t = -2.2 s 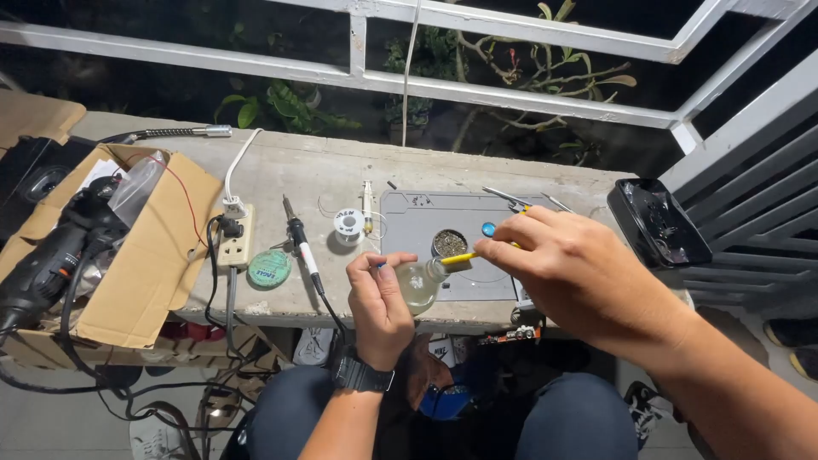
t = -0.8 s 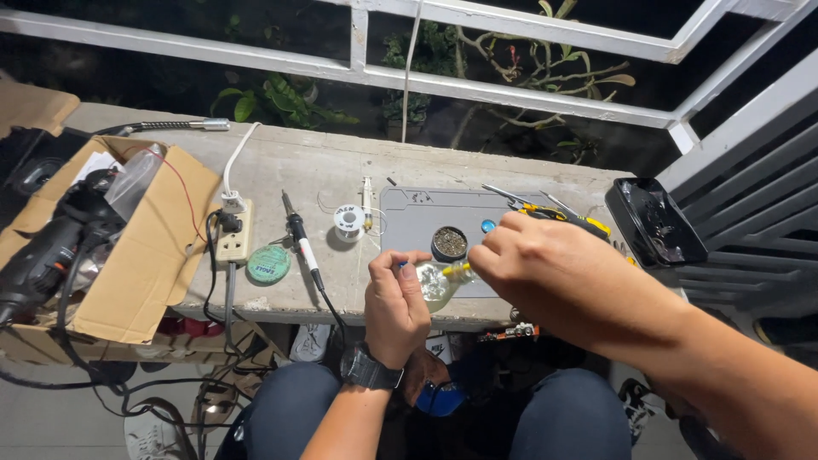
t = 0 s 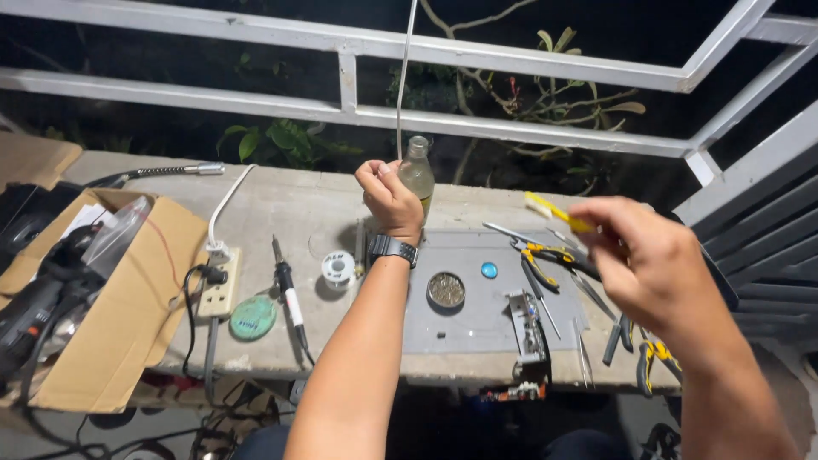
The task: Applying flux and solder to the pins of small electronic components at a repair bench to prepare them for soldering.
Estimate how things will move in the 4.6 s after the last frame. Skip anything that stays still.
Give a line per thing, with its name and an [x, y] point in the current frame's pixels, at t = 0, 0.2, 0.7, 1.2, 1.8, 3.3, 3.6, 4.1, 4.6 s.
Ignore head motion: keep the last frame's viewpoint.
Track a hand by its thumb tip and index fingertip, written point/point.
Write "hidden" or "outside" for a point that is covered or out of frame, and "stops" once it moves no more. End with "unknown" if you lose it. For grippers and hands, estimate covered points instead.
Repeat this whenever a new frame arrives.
yellow toothbrush: [570, 220] [570, 241] [563, 252] [494, 399] [466, 458] [460, 455] [461, 450] [462, 458] [502, 453]
small blue component: hidden hidden hidden [421, 427] [424, 445] [425, 441] [431, 451] [429, 444] [429, 452]
left hand: [380, 168]/[383, 167] [392, 163]/[393, 161] [395, 168]/[394, 166] [421, 428]/[424, 417] [419, 445]/[423, 434] [422, 443]/[425, 435] [429, 448]/[430, 439] stops
right hand: [597, 247]/[572, 217] [587, 260]/[574, 239] [575, 272]/[563, 250] [495, 407]/[486, 401] outside/[463, 456] [459, 459]/[460, 453] [462, 452]/[460, 450] outside/[462, 458] [504, 455]/[502, 451]

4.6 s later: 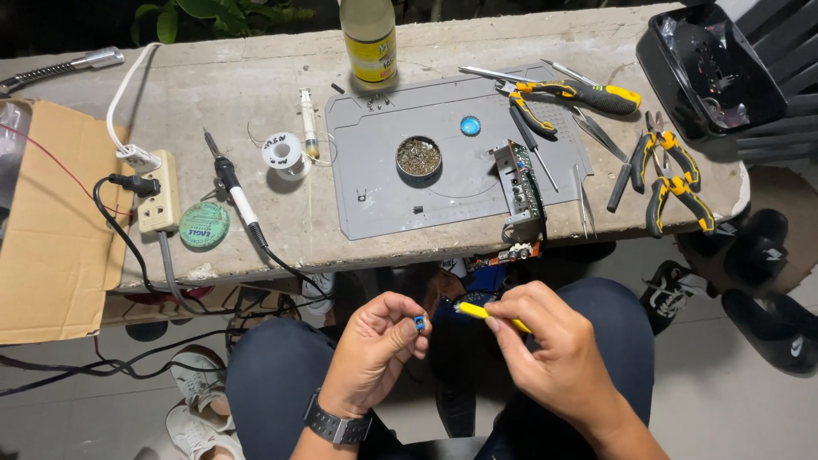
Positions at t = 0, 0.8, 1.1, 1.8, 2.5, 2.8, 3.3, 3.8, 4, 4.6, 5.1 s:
yellow toothbrush: [489, 316] [466, 325] [460, 325] [455, 328] [458, 326] [456, 321] [455, 327] [481, 313] [484, 314] [455, 327] [459, 323]
right hand: [491, 317]/[489, 314] [467, 329]/[465, 323] [462, 330]/[460, 324] [459, 333]/[455, 328] [462, 327]/[456, 323] [459, 324]/[455, 318] [457, 330]/[452, 326] [479, 314]/[476, 311] [483, 316]/[480, 307] [457, 331]/[451, 323] [462, 326]/[457, 320]

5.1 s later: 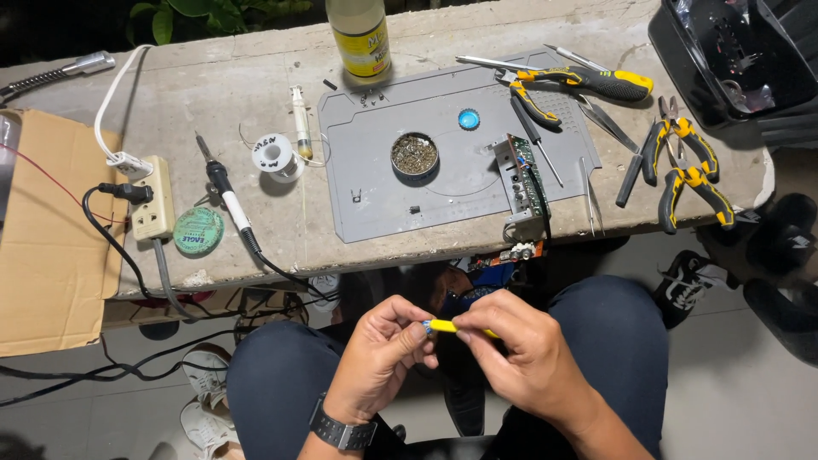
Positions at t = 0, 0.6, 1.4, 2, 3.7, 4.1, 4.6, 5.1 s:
yellow toothbrush: [459, 327] [456, 319] [455, 322] [455, 319] [493, 300] stops
small blue component: [427, 326] [426, 315] [424, 315] [424, 314] hidden hidden [476, 372] [474, 371]
right hand: [462, 330]/[456, 324] [457, 323]/[454, 316] [457, 325]/[452, 319] [456, 322]/[452, 317] [492, 305]/[489, 299] stops

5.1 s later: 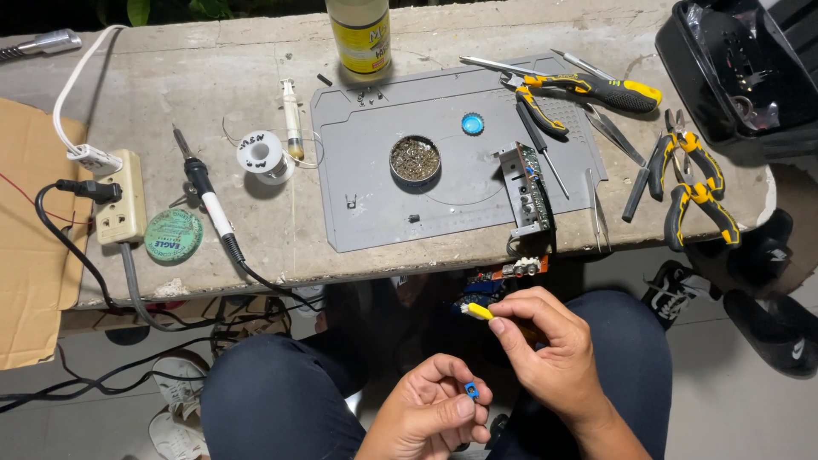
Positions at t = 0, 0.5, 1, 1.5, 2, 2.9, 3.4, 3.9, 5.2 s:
yellow toothbrush: [495, 317] [494, 319] [494, 338] [490, 364] [483, 369] [503, 323] [504, 322] [504, 320] [466, 323]
small blue component: [470, 390] [468, 386] [465, 381] [457, 371] [448, 364] hidden hidden hidden [426, 316]
left hand: [477, 401]/[471, 380] [472, 397]/[470, 376] [465, 388]/[473, 370] [460, 376]/[464, 359] [447, 369]/[452, 353] unknown
right hand: [494, 320]/[489, 314] [492, 322]/[488, 316] [493, 338]/[490, 333] [490, 366]/[486, 365] [485, 370]/[480, 370] [504, 325]/[500, 322] [504, 325]/[501, 320] [503, 322]/[499, 318] [467, 327]/[461, 321]

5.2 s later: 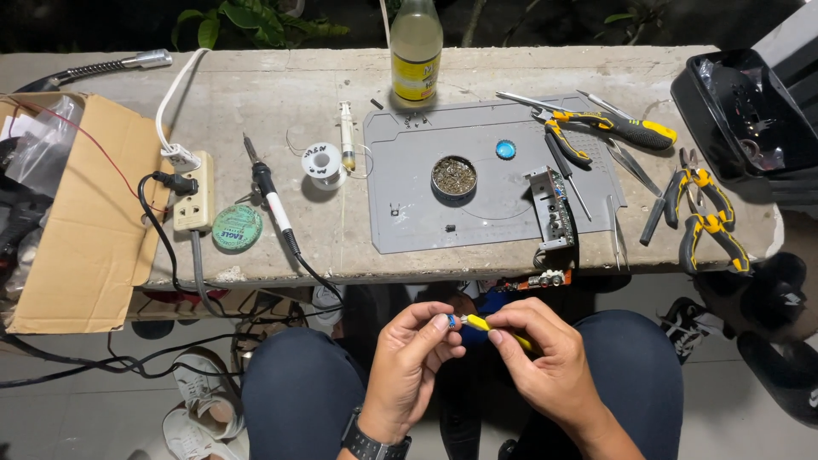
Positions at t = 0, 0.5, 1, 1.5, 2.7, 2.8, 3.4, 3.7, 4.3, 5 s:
yellow toothbrush: [492, 328] [483, 333] [490, 332] [485, 330] [519, 317] [520, 314] [522, 323] [496, 326] [483, 242] [489, 245]
small blue component: [452, 322] [453, 324] [458, 328] [459, 326] [460, 348] [498, 406] [474, 352] [464, 341] [445, 288] [421, 223]
left hand: [445, 317]/[452, 308] [453, 327]/[452, 317] [458, 330]/[458, 321] [458, 330]/[459, 321] [464, 350]/[463, 341] [501, 399]/[501, 402] [477, 356]/[477, 347] [459, 337]/[459, 333] [415, 226]/[424, 221] [413, 225]/[420, 206]
right hand: [493, 332]/[487, 326] [488, 335]/[481, 327] [491, 335]/[482, 331] [489, 335]/[482, 331] [521, 318]/[515, 312] [523, 317]/[517, 311] [526, 330]/[521, 315] [516, 340]/[500, 322] [474, 239]/[462, 221] [476, 229]/[470, 223]

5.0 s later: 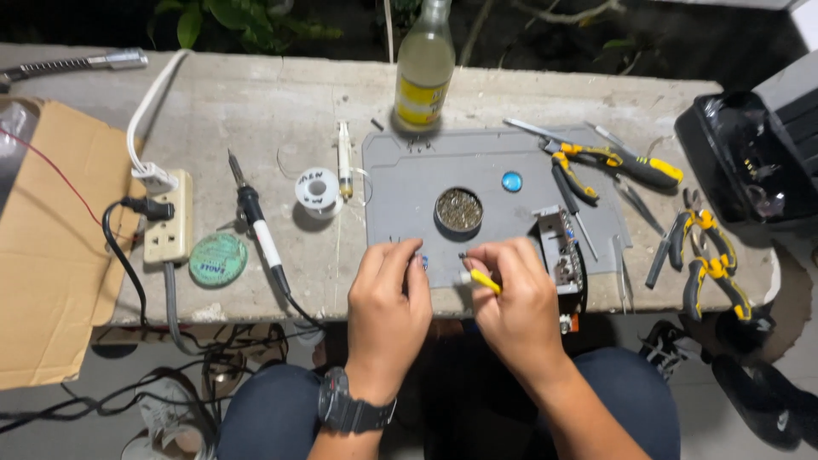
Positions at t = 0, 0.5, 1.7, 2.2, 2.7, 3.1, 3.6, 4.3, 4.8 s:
yellow toothbrush: [493, 285] [514, 331] [510, 331] [511, 332] [497, 294] [483, 292] [472, 293] [473, 299] [491, 296]
small black component: [463, 256] [467, 286] [465, 292] [467, 295] [445, 286] [453, 288] [443, 287] stops
left hand: [414, 262]/[423, 242] [458, 287]/[460, 278] [459, 292]/[463, 287] [461, 297]/[464, 293] [443, 286]/[446, 280] [448, 288]/[451, 284] [444, 286]/[445, 283] [431, 286]/[434, 282] [434, 289]/[438, 285]
right hand: [480, 267]/[474, 260] [478, 295]/[479, 287] [477, 298]/[473, 292] [478, 302]/[476, 294] [500, 303]/[486, 268] [492, 298]/[485, 286] [482, 301]/[478, 290] [480, 306]/[474, 300] [491, 302]/[487, 296]

